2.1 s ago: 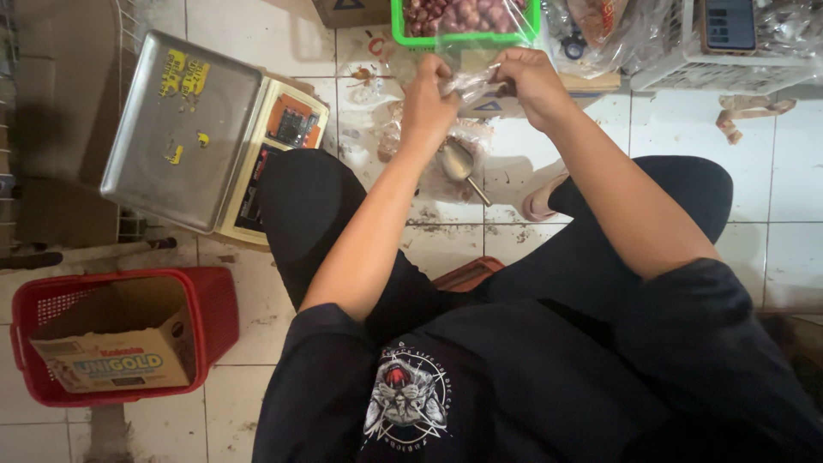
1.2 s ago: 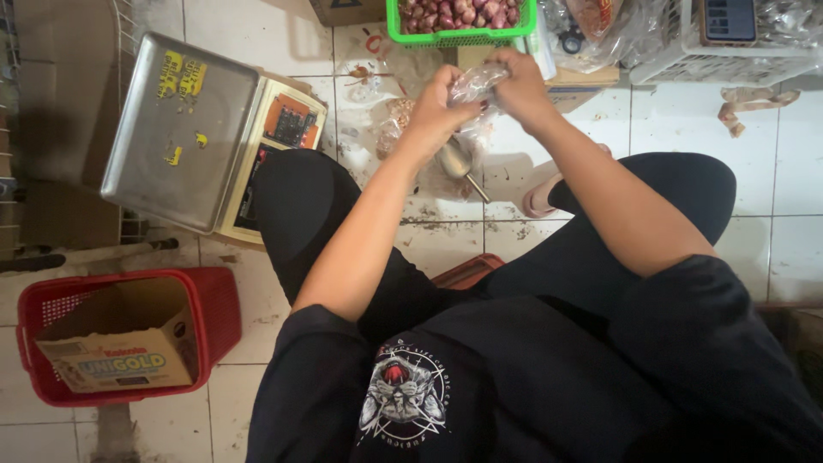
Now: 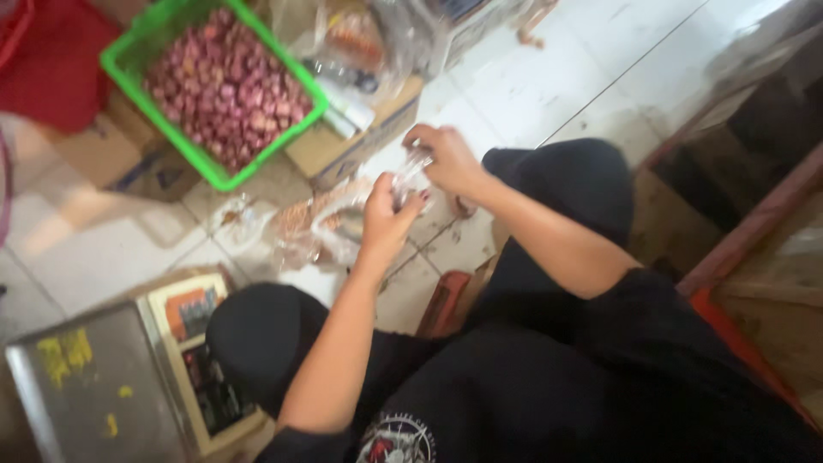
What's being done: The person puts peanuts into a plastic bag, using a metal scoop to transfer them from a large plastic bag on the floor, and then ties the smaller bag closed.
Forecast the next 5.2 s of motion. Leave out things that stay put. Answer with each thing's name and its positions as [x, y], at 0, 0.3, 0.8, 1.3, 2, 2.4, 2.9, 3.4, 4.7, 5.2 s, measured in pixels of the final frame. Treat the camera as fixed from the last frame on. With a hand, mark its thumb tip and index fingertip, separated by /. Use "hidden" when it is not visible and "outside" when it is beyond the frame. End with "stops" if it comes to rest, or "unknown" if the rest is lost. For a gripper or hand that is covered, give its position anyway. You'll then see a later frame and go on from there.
small clear plastic bag: [411, 175] [381, 158] [345, 183] [293, 215] [296, 208] [300, 206] [301, 205] [309, 196] [335, 201] [336, 206]
metal scoop: [345, 228] [345, 228] [345, 228] [381, 211] [382, 210] [377, 211] [371, 212] [378, 216] [330, 228] [297, 239]
left hand: [422, 195]/[413, 181] [379, 171]/[372, 162] [333, 196]/[324, 187] [280, 220]/[275, 219] [287, 214]/[284, 214] [291, 214]/[289, 214] [294, 213]/[293, 213] [303, 205]/[299, 201] [332, 191]/[326, 181] [319, 187]/[331, 190]
right hand: [426, 161]/[403, 143] [394, 163]/[393, 135] [396, 171]/[390, 148] [408, 230]/[420, 212] [406, 213]/[418, 209] [402, 233]/[405, 218] [393, 214]/[400, 218] [405, 220]/[413, 224] [385, 180]/[396, 169] [351, 179]/[367, 169]

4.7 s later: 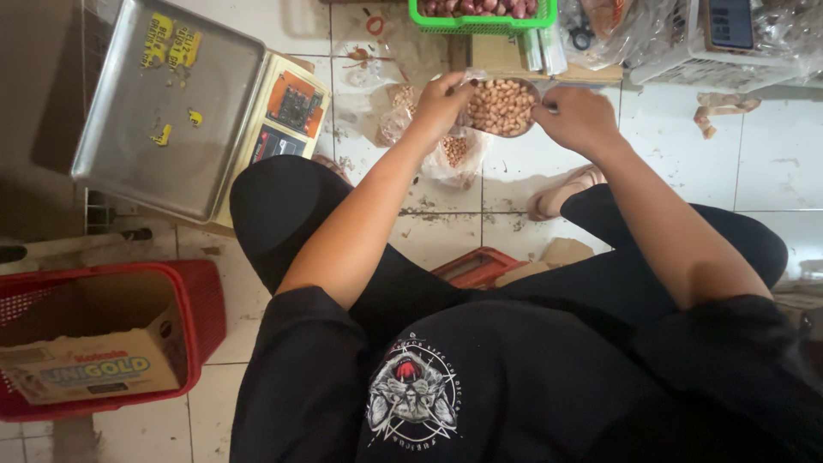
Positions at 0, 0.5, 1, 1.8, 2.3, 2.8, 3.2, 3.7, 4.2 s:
small clear plastic bag: [463, 100] [455, 107] [432, 100] [425, 105] [426, 104] [435, 100] [433, 100] [442, 104] [445, 117]
metal scoop: [502, 107] [486, 92] [493, 127] [448, 156] [452, 154] [465, 158] [474, 155] [502, 115] [469, 108]
left hand: [472, 88]/[468, 76] [457, 78]/[461, 89] [413, 82]/[419, 82] [408, 90]/[409, 90] [413, 87]/[415, 88] [422, 84]/[426, 82] [421, 79]/[425, 78] [435, 81]/[437, 80] [443, 91]/[452, 88]
right hand: [535, 110]/[545, 109] [516, 85]/[533, 87] [521, 125]/[536, 127] [454, 167]/[455, 176] [457, 165]/[453, 170] [472, 175]/[470, 182] [491, 169]/[487, 177] [539, 132]/[534, 138] [499, 100]/[514, 101]

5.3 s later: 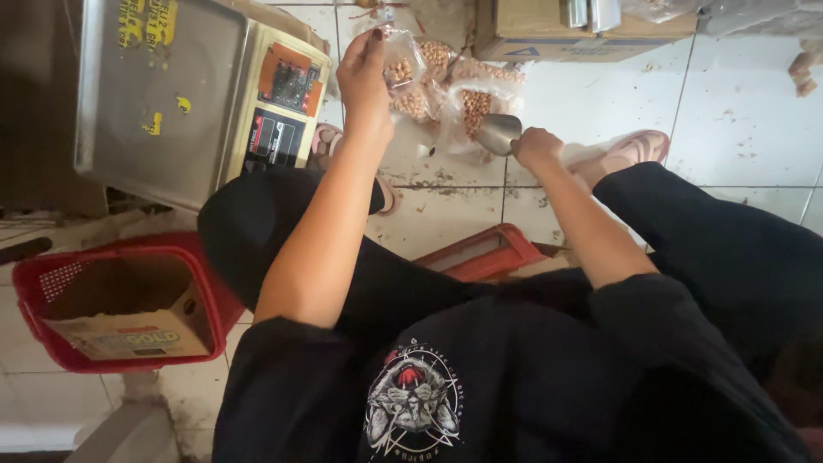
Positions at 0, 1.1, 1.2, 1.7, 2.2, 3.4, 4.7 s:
small clear plastic bag: [400, 64] [429, 70] [433, 70] [448, 70] [455, 70] [401, 60] [372, 32]
metal scoop: [499, 134] [494, 123] [499, 121] [517, 80] [481, 77] [472, 116] [472, 116]
left hand: [377, 36]/[385, 32] [410, 34]/[417, 28] [415, 40]/[421, 34] [444, 35]/[453, 28] [452, 47]/[465, 27] [385, 28]/[391, 7] [341, 4]/outside
right hand: [512, 143]/[528, 144] [506, 137]/[500, 147] [512, 141]/[510, 141] [572, 75]/[572, 86] [531, 55]/[561, 53] [489, 155]/[497, 127] [418, 69]/[413, 75]

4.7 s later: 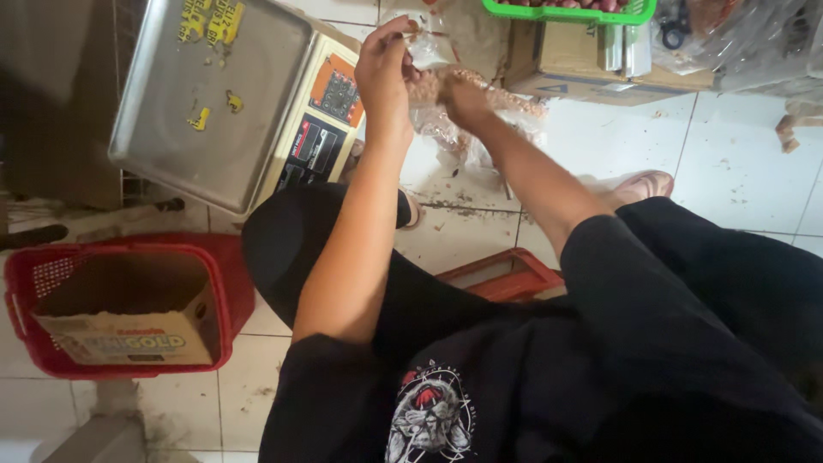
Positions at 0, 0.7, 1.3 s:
small clear plastic bag: [426, 67] [478, 84] [473, 83]
left hand: [400, 39]/[405, 22] [481, 106]/[481, 91] [492, 135]/[477, 118]
right hand: [446, 99]/[441, 104] [602, 69]/[611, 55] [630, 41]/[631, 45]

